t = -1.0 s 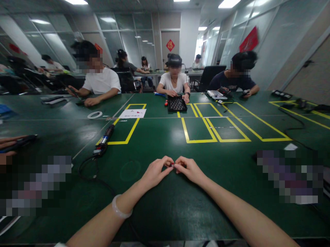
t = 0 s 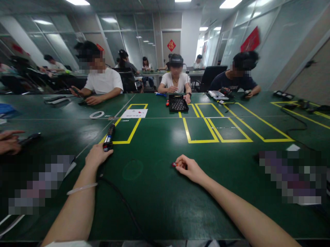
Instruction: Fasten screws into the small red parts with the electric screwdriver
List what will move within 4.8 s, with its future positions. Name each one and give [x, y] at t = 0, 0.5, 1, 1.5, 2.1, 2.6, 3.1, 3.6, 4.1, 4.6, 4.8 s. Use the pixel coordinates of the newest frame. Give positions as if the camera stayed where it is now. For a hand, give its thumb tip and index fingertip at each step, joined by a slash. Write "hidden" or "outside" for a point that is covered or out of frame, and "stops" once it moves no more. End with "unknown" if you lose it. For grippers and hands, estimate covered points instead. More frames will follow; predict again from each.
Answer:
black and blue corded electric screwdriver: [108, 140] [145, 142] [178, 155] [178, 155] [177, 153] [141, 137] [111, 138] stops
left hand: [113, 149]/[106, 145] [147, 154]/[144, 145] [173, 173]/[176, 158] [174, 173]/[175, 157] [172, 165]/[173, 153] [140, 145]/[136, 139] [113, 146]/[105, 143] [155, 150]/[157, 148] [174, 165]/[176, 158] [176, 168]/[177, 164] [176, 167]/[176, 166]

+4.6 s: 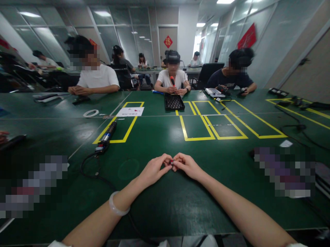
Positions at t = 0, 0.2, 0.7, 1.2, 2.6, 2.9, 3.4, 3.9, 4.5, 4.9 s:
black and blue corded electric screwdriver: [106, 137] [106, 137] [107, 136] [108, 137] [176, 153] [175, 150] [145, 135] [105, 137] stops
left hand: [172, 166]/[173, 162] [171, 165]/[172, 164] [118, 141]/[111, 135] [114, 146]/[108, 142] [172, 170]/[174, 153] [171, 164]/[175, 150] [145, 144]/[144, 134] [109, 144]/[104, 138] [105, 143]/[100, 145] [146, 149]/[148, 146]

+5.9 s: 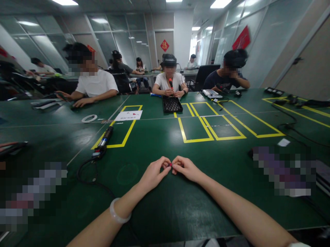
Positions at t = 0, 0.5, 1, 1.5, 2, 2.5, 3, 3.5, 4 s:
black and blue corded electric screwdriver: [103, 143] [103, 143] [102, 144] [115, 144] [158, 151] [172, 156] [172, 155] [143, 139] [96, 144]
left hand: [170, 168]/[172, 165] [162, 158]/[162, 153] [108, 150]/[98, 148] [123, 152]/[113, 151] [159, 165]/[156, 153] [170, 174]/[171, 156] [171, 168]/[173, 153] [145, 147]/[143, 138] [102, 151]/[95, 145]
right hand: [172, 166]/[173, 167] [171, 168]/[172, 166] [171, 169]/[172, 167] [170, 170]/[172, 168] [171, 172]/[173, 169] [170, 172]/[173, 168] [172, 166]/[172, 166] stops

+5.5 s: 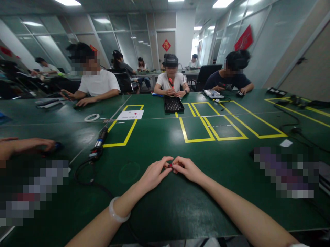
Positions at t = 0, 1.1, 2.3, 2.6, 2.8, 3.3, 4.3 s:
black and blue corded electric screwdriver: [99, 143] [102, 143] [175, 155] [175, 155] [176, 154] [138, 138] [102, 141]
left hand: [171, 169]/[174, 161] [110, 150]/[101, 147] [171, 174]/[174, 157] [173, 172]/[174, 156] [172, 169]/[176, 155] [138, 147]/[137, 138] [101, 147]/[95, 150]

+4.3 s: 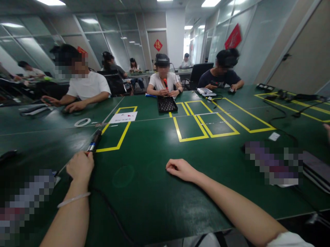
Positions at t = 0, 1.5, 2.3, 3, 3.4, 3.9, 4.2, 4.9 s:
black and blue corded electric screwdriver: [92, 146] [90, 147] [90, 147] [92, 147] [95, 147] [127, 145] [155, 151] [165, 154]
left hand: [92, 153]/[86, 157] [164, 166]/[167, 164] [163, 165]/[166, 165] [100, 154]/[86, 151] [102, 154]/[94, 152] [132, 157]/[125, 151] [157, 167]/[156, 155] [165, 171]/[167, 157]

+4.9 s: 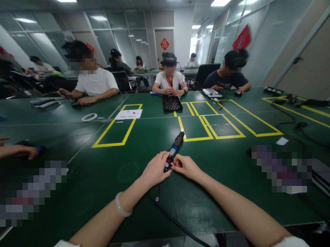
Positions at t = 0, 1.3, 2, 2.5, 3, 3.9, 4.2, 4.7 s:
black and blue corded electric screwdriver: [172, 152] [146, 138] [109, 140] stops
left hand: [170, 169]/[172, 155] [149, 147]/[147, 137] [112, 147]/[105, 142] [119, 142]/[116, 143] [171, 167]/[174, 156] [170, 164]/[172, 162] [170, 165]/[171, 163] [127, 141]/[121, 132]

